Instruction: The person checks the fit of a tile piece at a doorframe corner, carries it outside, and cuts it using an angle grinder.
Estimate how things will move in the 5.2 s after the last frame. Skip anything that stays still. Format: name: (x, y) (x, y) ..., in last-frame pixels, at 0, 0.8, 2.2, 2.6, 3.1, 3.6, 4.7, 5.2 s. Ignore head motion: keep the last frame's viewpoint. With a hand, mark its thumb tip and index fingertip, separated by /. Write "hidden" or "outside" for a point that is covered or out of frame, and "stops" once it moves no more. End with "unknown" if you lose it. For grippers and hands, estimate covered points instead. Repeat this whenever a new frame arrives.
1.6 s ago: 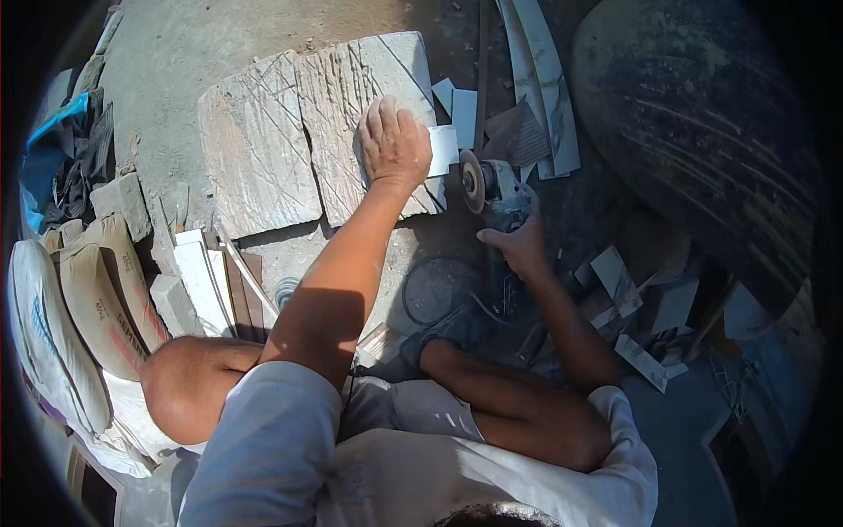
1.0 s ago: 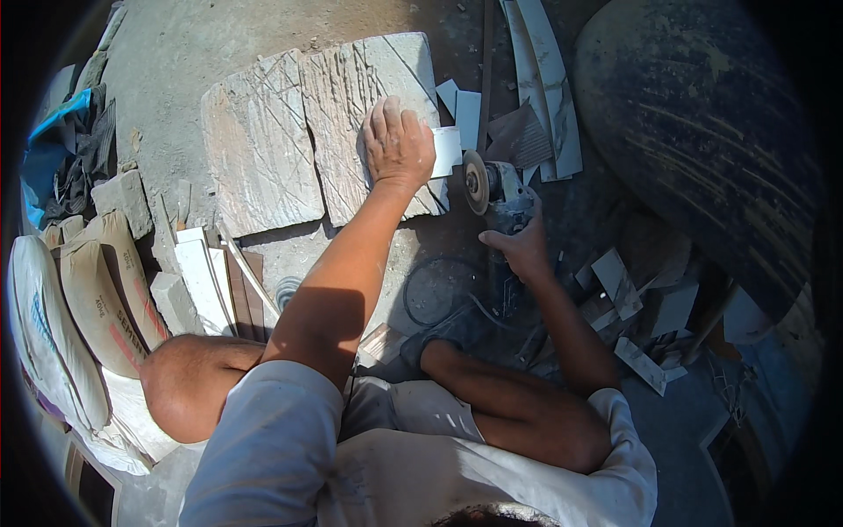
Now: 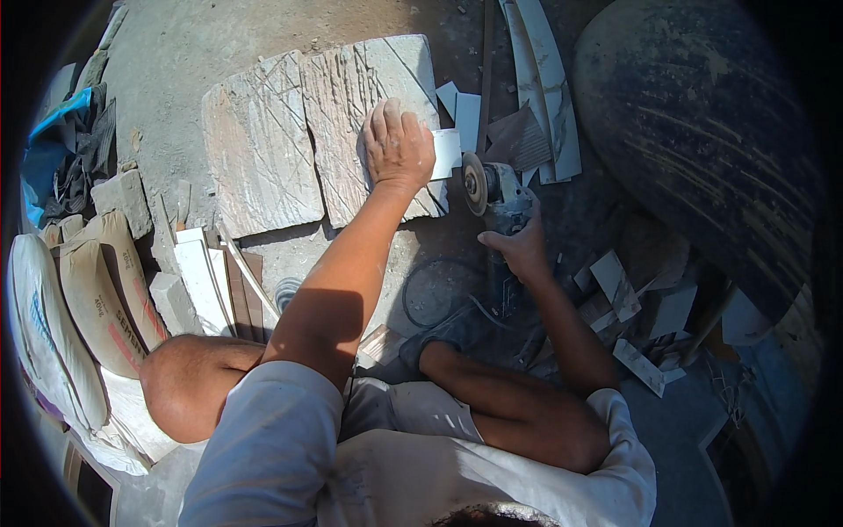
angle grinder: (507, 213) (507, 212) (508, 206) (507, 203) (506, 200) (507, 196) (506, 185) (508, 181)

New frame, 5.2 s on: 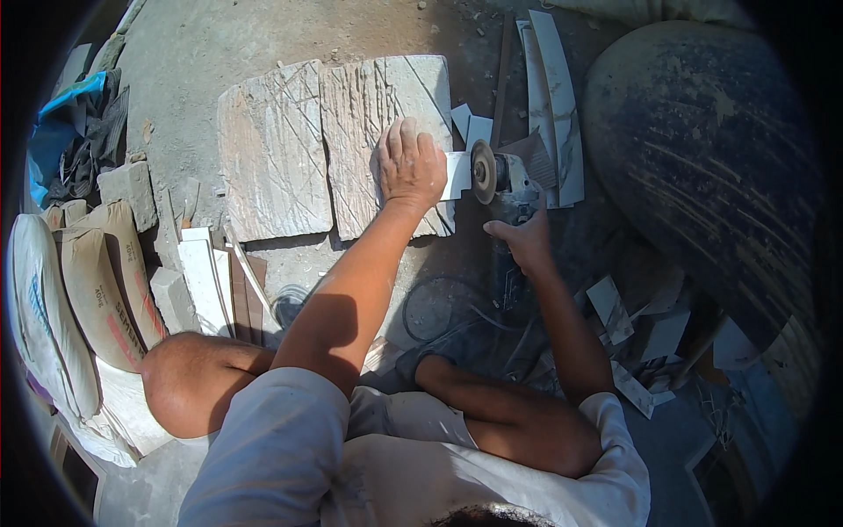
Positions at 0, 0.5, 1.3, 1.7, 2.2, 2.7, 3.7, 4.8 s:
angle grinder: (514, 204) (514, 203) (515, 205) (514, 211) (516, 232) (510, 222) (525, 182) (441, 165)
small white notched tile piece: (454, 173) hidden hidden (456, 172) (457, 173) (464, 184) (464, 191) hidden
right hand: (488, 227)/(526, 185) (487, 226)/(525, 183) (487, 230)/(525, 186) (487, 233)/(526, 191) (492, 252)/(532, 212) (490, 246)/(530, 206) (491, 257)/(535, 205) (425, 222)/(460, 192)

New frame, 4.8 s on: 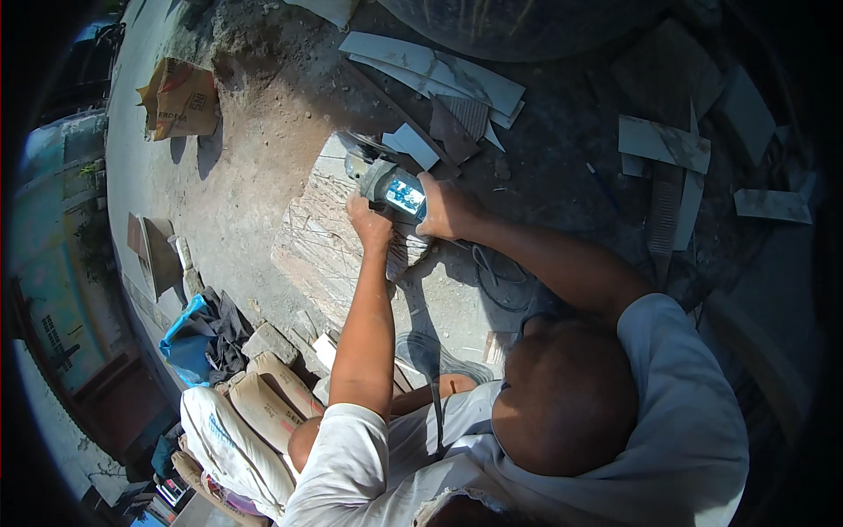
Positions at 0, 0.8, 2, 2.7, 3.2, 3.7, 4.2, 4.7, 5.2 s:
left hand: (389, 204)/(366, 188) (405, 225)/(399, 214) (426, 236)/(404, 219) stops

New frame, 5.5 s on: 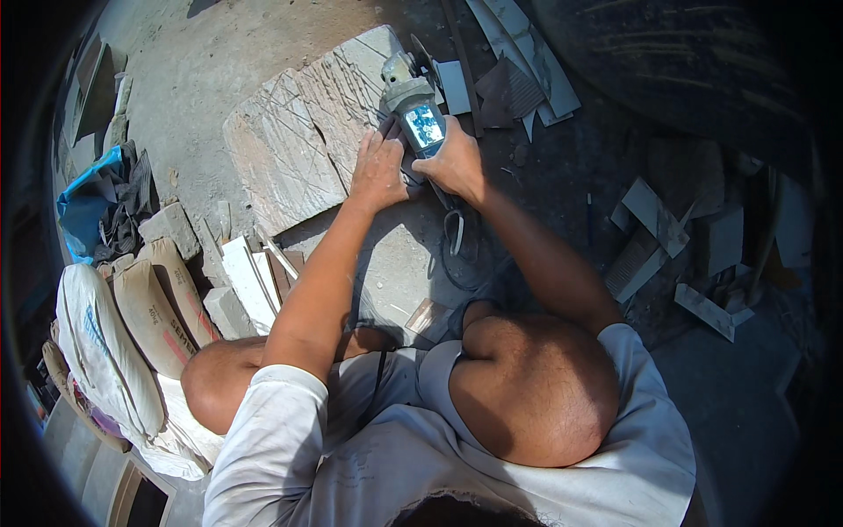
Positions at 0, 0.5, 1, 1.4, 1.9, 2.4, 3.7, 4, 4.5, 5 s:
left hand: (411, 175)/(400, 139) (415, 178)/(404, 136) (410, 175)/(399, 139) (391, 143)/(376, 98) (389, 123)/(378, 88) stops

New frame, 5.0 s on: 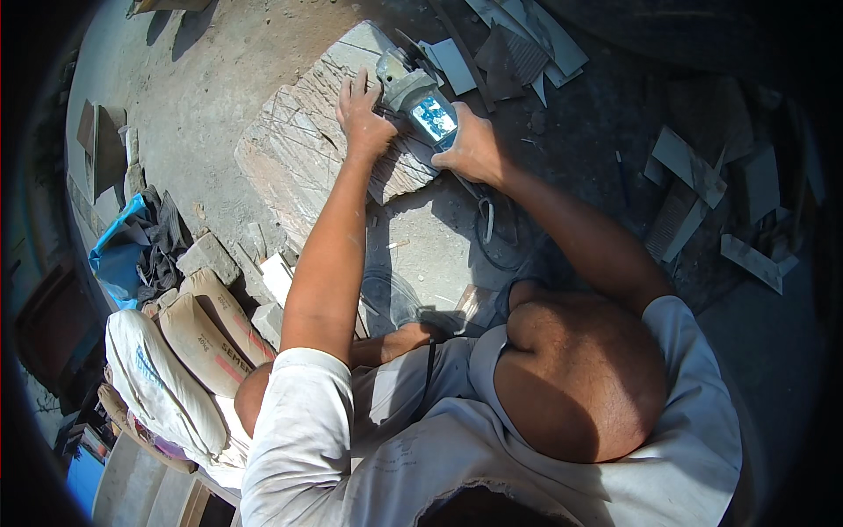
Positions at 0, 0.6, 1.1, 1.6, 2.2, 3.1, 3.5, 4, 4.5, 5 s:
right hand: (438, 158)/(454, 112) (440, 162)/(457, 116) (440, 161)/(456, 115) (436, 155)/(453, 110) (440, 164)/(458, 117) (442, 168)/(463, 130) (444, 172)/(463, 127) (432, 156)/(453, 108) (433, 159)/(454, 113) (430, 153)/(450, 119)

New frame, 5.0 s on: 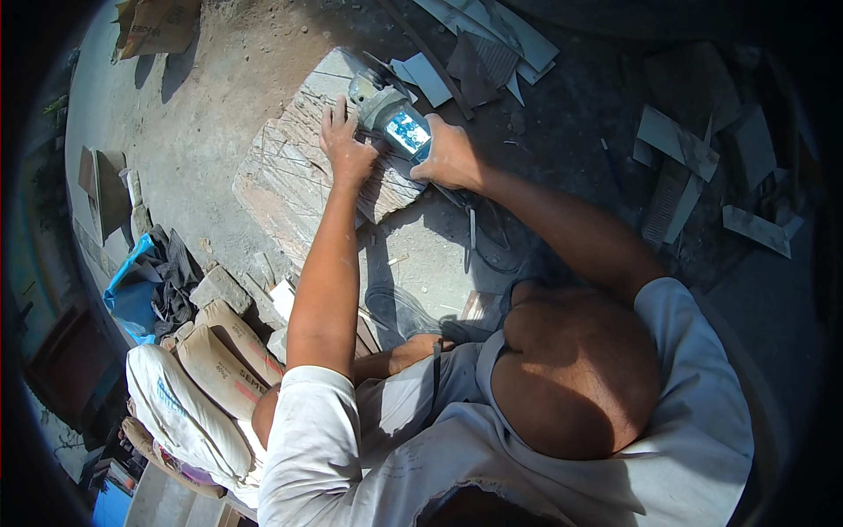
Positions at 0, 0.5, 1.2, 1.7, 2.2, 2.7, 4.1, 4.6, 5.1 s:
angle grinder: (396, 121) (396, 120) (404, 129) (409, 134) (406, 129) (401, 129) (475, 102) (500, 98) (500, 115)
left hand: (382, 140)/(362, 110) (382, 138)/(362, 109) (371, 140)/(361, 112) (372, 142)/(360, 107) (375, 141)/(362, 108) (374, 143)/(360, 112) (477, 112)/(473, 103) (427, 124)/(395, 116) (407, 118)/(367, 81)
right hand: (413, 168)/(430, 132) (413, 169)/(428, 129) (424, 180)/(437, 134) (429, 188)/(443, 137) (424, 181)/(439, 133) (422, 180)/(436, 134) (486, 159)/(485, 110) (501, 156)/(499, 111) (498, 168)/(519, 115)

